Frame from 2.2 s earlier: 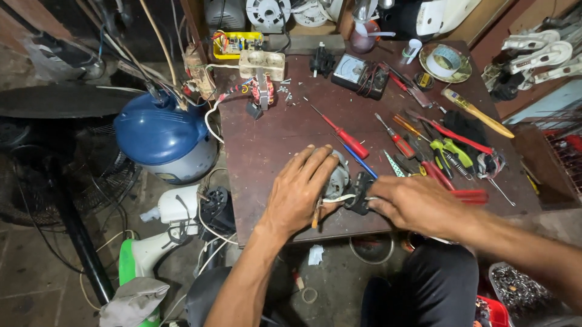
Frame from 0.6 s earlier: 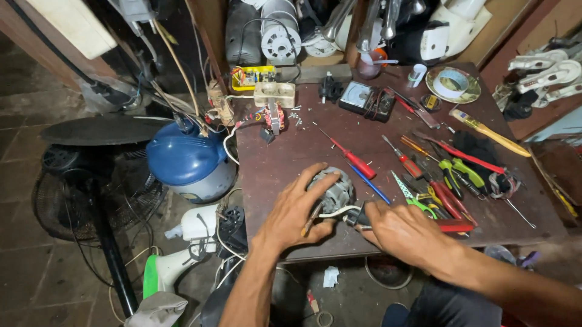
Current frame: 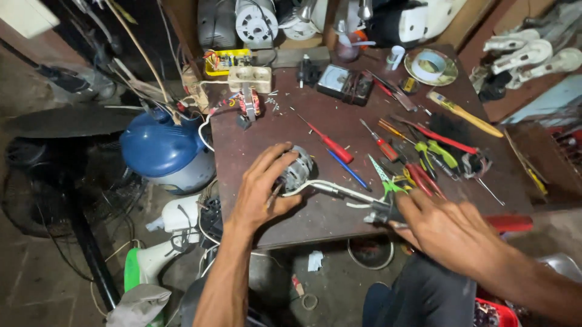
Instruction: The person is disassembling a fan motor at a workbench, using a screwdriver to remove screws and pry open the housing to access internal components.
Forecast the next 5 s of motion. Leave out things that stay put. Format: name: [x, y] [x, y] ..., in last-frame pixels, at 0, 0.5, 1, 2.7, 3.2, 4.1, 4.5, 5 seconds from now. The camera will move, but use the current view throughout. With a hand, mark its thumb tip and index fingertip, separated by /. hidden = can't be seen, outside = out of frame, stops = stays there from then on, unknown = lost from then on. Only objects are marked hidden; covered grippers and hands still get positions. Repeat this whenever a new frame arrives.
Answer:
gray metal fan motor with white cable: [295, 171] [302, 174] [308, 177] [298, 175] [299, 176] [301, 182] [295, 172] [292, 174]
large red-handled screwdriver: [496, 223] outside outside hidden hidden hidden [426, 234] [372, 181]
left hand: [302, 192]/[295, 154] [312, 199]/[304, 161] [315, 200]/[310, 163] [314, 191]/[279, 155] [315, 207]/[280, 156] [312, 210]/[293, 163] [303, 203]/[281, 158] [277, 171]/[289, 157]

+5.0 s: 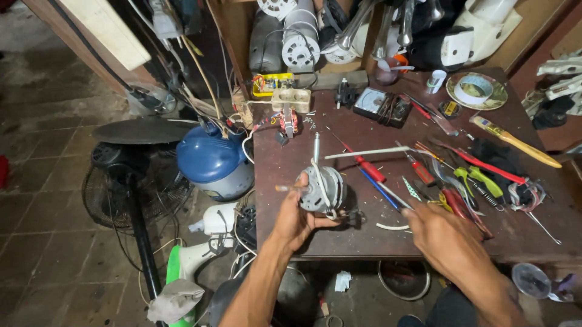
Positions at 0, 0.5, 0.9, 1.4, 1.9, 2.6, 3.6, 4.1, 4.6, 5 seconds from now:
gray metal fan motor with white cable: [322, 190] [327, 188] [339, 197] [343, 199] [347, 190] [353, 191] [355, 189] [356, 190] [354, 197] [350, 197]
large red-handled screwdriver: [402, 203] [390, 200] [380, 209] [374, 205] [408, 210] [398, 209] [415, 219] [394, 198] [392, 194] [386, 192]
left hand: [308, 186]/[320, 174] [310, 174]/[333, 181] [323, 181]/[353, 214] [311, 195]/[322, 210] [359, 205]/[337, 175] [361, 202]/[351, 168] [362, 205]/[355, 176] [364, 205]/[354, 176] [348, 179]/[351, 175] [342, 177]/[347, 187]
right hand: [410, 213]/[413, 201] [389, 210]/[386, 197] [355, 223]/[357, 197] [334, 225]/[365, 187] [403, 227]/[400, 195] [408, 220]/[394, 200] [410, 205]/[389, 208] [408, 213]/[393, 199] [395, 196]/[400, 198] [387, 197]/[396, 198]

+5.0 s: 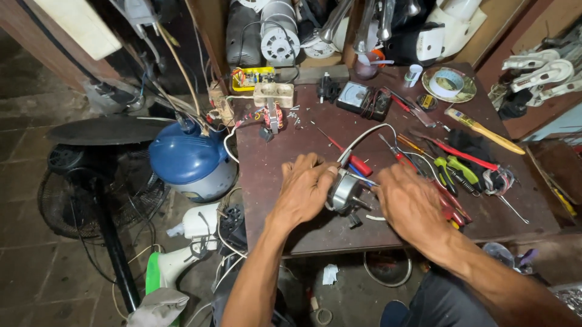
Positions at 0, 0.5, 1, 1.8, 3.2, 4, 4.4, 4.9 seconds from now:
large red-handled screwdriver: [375, 184] [375, 181] [428, 197] [428, 193] [410, 173] [399, 163] [406, 172] [391, 195]
left hand: [334, 171]/[337, 181] [327, 168]/[333, 182] [333, 169]/[339, 170] [334, 169]/[339, 167] [324, 156]/[328, 159] [284, 168]/[283, 157] [350, 225]/[319, 193] [360, 209]/[326, 177]
right hand: [376, 189]/[384, 190] [375, 186]/[385, 184] [373, 186]/[376, 183] [375, 185]/[376, 188] [366, 168]/[370, 169] [371, 141]/[373, 139] [399, 171]/[401, 165] [368, 210]/[375, 181]

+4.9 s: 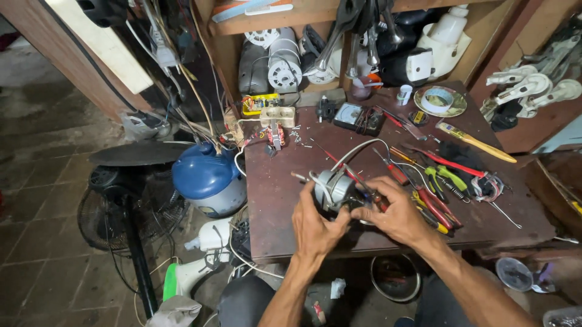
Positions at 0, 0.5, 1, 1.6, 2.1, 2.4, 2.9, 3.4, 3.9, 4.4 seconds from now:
large red-handled screwdriver: [375, 198] [371, 198] [390, 186] [395, 219] [391, 210] [381, 206] [382, 212] [365, 195] [377, 193] [401, 197]
left hand: [346, 210]/[315, 182] [347, 203]/[325, 177] [355, 201]/[336, 175] [348, 192]/[333, 170] [348, 193]/[333, 172] [349, 197]/[332, 171] [347, 196]/[330, 171] [344, 196]/[325, 172] [341, 207]/[321, 171] [341, 210]/[321, 172]
right hand: [354, 212]/[360, 186] [352, 206]/[354, 205] [376, 194]/[377, 196] [385, 222]/[375, 203] [380, 210]/[366, 198] [373, 210]/[365, 200] [369, 197]/[358, 199] [360, 203]/[361, 190] [358, 194]/[368, 191] [355, 195]/[362, 190]

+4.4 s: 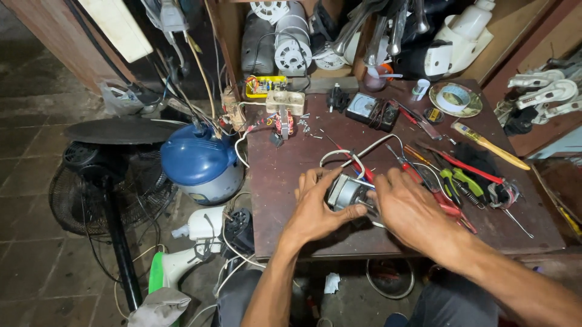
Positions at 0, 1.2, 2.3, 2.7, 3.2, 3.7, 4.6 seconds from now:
large red-handled screwdriver: [427, 203] [435, 201] [382, 184] [373, 171] [385, 174] [346, 132] [415, 185]
left hand: [367, 215]/[341, 170] [332, 175]/[344, 172] [340, 177]/[347, 171] [335, 170]/[340, 169] [344, 176]/[346, 176] [313, 142]/[311, 142] [344, 198]/[328, 182]
right hand: [376, 198]/[383, 192] [379, 185]/[375, 184] [367, 185]/[364, 187] [353, 184]/[358, 187] [361, 193]/[370, 189] [333, 139]/[336, 141] [353, 230]/[366, 186]

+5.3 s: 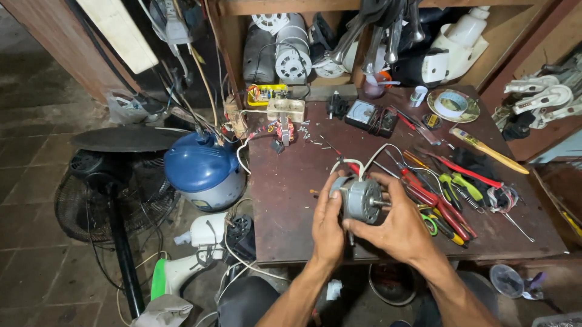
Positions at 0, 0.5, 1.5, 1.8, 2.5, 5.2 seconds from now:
gray metal fan motor with white cable: [358, 200] [356, 201] [354, 205] [354, 205] [346, 200] [303, 229]
right hand: [346, 229]/[373, 173] [340, 222]/[359, 173] [335, 228]/[358, 177] [340, 226]/[356, 179] [343, 227]/[366, 166] [410, 238]/[424, 249]

